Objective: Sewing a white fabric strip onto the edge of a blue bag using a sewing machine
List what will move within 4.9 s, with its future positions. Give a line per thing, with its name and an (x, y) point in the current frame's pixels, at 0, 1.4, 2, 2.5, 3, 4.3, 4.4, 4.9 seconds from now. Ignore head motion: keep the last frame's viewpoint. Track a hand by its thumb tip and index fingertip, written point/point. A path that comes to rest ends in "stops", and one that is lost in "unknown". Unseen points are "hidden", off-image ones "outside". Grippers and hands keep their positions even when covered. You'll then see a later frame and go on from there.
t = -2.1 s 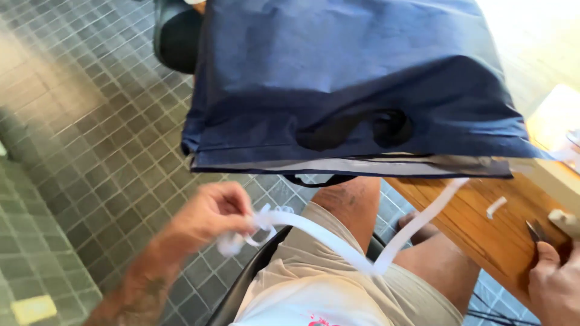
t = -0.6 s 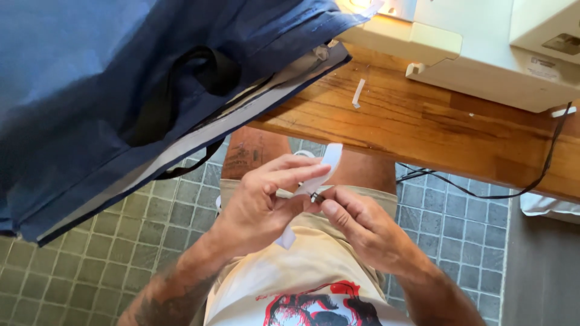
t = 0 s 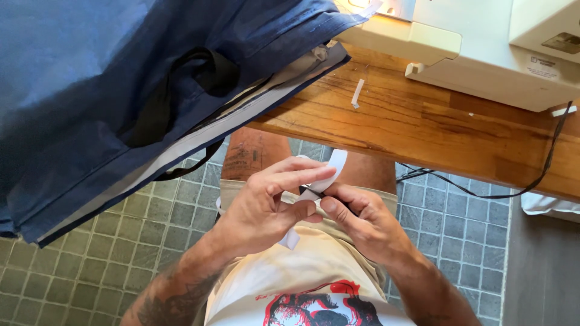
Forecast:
navy blue bag with black handles: (127, 91) (99, 70) outside (117, 122) (232, 100) (145, 54) (146, 59) (176, 48)
long white fabric strip: (317, 186) (288, 198) (316, 140) hidden hidden (392, 100) (389, 104) (428, 142)
blue thread snips: (324, 197) (546, 144) stops
left hand: (313, 207)/(335, 171) (116, 162)/(83, 152) (207, 46)/(179, 20) outside outside outside outside unknown
right hand: (324, 203)/(311, 209) (314, 110)/(284, 59) outside (243, 255)/(263, 250) (312, 205)/(315, 206) outside outside outside

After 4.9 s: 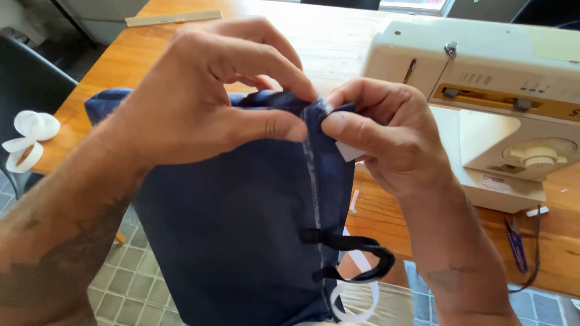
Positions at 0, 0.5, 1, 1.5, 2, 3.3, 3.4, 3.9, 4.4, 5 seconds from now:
navy blue bag with black handles: (236, 213) (241, 217) (236, 222) (256, 236) (245, 246) (235, 247) (233, 248) (218, 240) (222, 258) (259, 238)
long white fabric strip: (362, 264) (350, 255) (349, 253) (359, 256) (358, 263) (371, 273) (365, 267) (369, 270) hidden hidden
left hand: (313, 135)/(317, 98) (322, 139)/(324, 110) (306, 160)/(309, 123) (262, 186)/(270, 130) (289, 194)/(275, 135) (275, 152)/(283, 151) (277, 158)/(295, 160) (308, 172)/(284, 179) (282, 213)/(287, 210) (331, 168)/(328, 161)
right hand: (329, 122)/(323, 112) (330, 151)/(344, 126) (326, 169)/(330, 130) (290, 195)/(312, 154) (306, 171)/(306, 170) (273, 190)/(282, 180) (276, 191)/(284, 181) (292, 210)/(304, 201) (292, 225)/(303, 216) (308, 182)/(311, 181)

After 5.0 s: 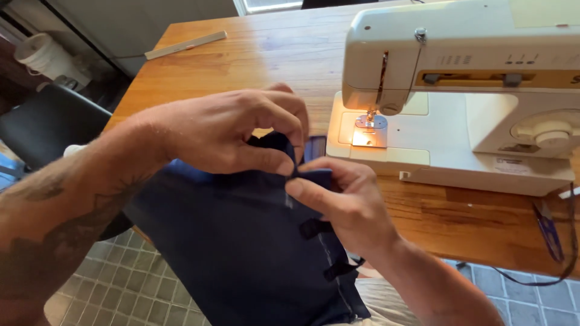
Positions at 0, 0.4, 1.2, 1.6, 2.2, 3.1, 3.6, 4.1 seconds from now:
navy blue bag with black handles: (240, 240) (236, 224) (263, 207) (270, 202) (268, 198) (270, 187) (282, 179) (275, 186)
left hand: (294, 170)/(297, 164) (281, 152)/(283, 148) (343, 137)/(342, 134) (351, 123)/(352, 118) (356, 133)/(350, 122) (332, 121)/(327, 142) (329, 104)/(323, 91) (348, 140)/(357, 116)
right hand: (290, 185)/(295, 183) (281, 170)/(284, 171) (348, 160)/(367, 143) (356, 166)/(361, 137) (351, 162)/(362, 137) (360, 163)/(360, 136) (379, 174)/(366, 133) (375, 169)/(370, 130)

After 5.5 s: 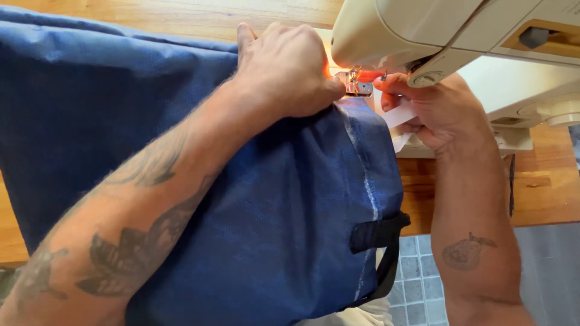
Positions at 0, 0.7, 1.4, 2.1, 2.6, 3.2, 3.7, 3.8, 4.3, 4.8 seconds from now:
navy blue bag with black handles: (227, 181) (222, 193) (226, 214) (211, 217) (208, 211) (209, 201) (212, 198) (215, 197) (216, 204) (212, 211)
long white fabric strip: (399, 118) (392, 122) (392, 116) (370, 157) (354, 185) (384, 205) (376, 240) (376, 243) (385, 216) (394, 190)
left hand: (342, 85)/(312, 81) (365, 88)/(326, 65) (352, 74)/(330, 65) (336, 102)/(332, 100) (328, 96)/(309, 98) (318, 65)/(316, 64) (308, 58)/(309, 60) (304, 50)/(308, 51) (337, 112)/(320, 85) (350, 86)/(344, 66)
right hand: (381, 81)/(388, 102) (369, 76)/(382, 87) (370, 78)/(390, 90) (357, 142)/(354, 127) (347, 120)/(345, 80) (353, 111)/(340, 70) (351, 159)/(335, 104) (349, 166)/(332, 115) (352, 179)/(334, 134) (381, 89)/(429, 112)

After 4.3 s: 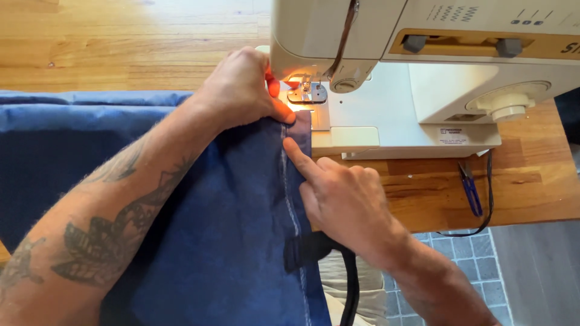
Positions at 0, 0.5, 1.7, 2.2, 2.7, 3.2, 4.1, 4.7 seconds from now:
long white fabric strip: (335, 217) (343, 192) (338, 221) (343, 216) (346, 210) (350, 211) (349, 218) (350, 216)
left hand: (289, 121)/(268, 98) (301, 96)/(298, 78) (297, 97)/(294, 83) (280, 77)/(274, 76) (277, 73)/(277, 73) (297, 84)/(291, 82) (305, 85)/(273, 77) (287, 86)/(276, 90)
right hand: (307, 183)/(286, 141) (328, 97)/(364, 116) (306, 136)/(294, 98) (336, 129)/(325, 101) (321, 111)/(325, 89) (318, 115)/(311, 86) (322, 125)/(316, 98) (325, 126)/(316, 99)

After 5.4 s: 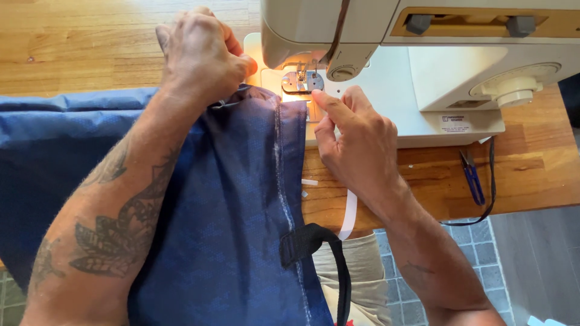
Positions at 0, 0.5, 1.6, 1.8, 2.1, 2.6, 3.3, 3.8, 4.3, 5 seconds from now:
navy blue bag with black handles: (181, 213) (181, 213) (181, 213) (181, 213) (181, 213) (154, 224) (152, 245) (128, 262) outside outside
long white fabric strip: (350, 213) (355, 161) (350, 226) (350, 233) (326, 238) (317, 227) (301, 221) (322, 256) (360, 268) hidden
left hand: (247, 60)/(241, 61) (250, 73)/(251, 74) (251, 43)/(261, 41) (261, 33)/(260, 31) (245, 25)/(249, 33) (246, 105)/(222, 89) (236, 127)/(231, 129) (243, 192)/(246, 163) (231, 285)/(221, 268) (276, 298)/(268, 269)
right hand: (329, 119)/(315, 95) (264, 108)/(286, 75) (324, 133)/(317, 115) (323, 148)/(314, 132) (309, 140)/(311, 122) (286, 153)/(290, 128) (273, 176)/(274, 162) (291, 209)/(302, 162) outside/(266, 313) (274, 272)/(271, 246)

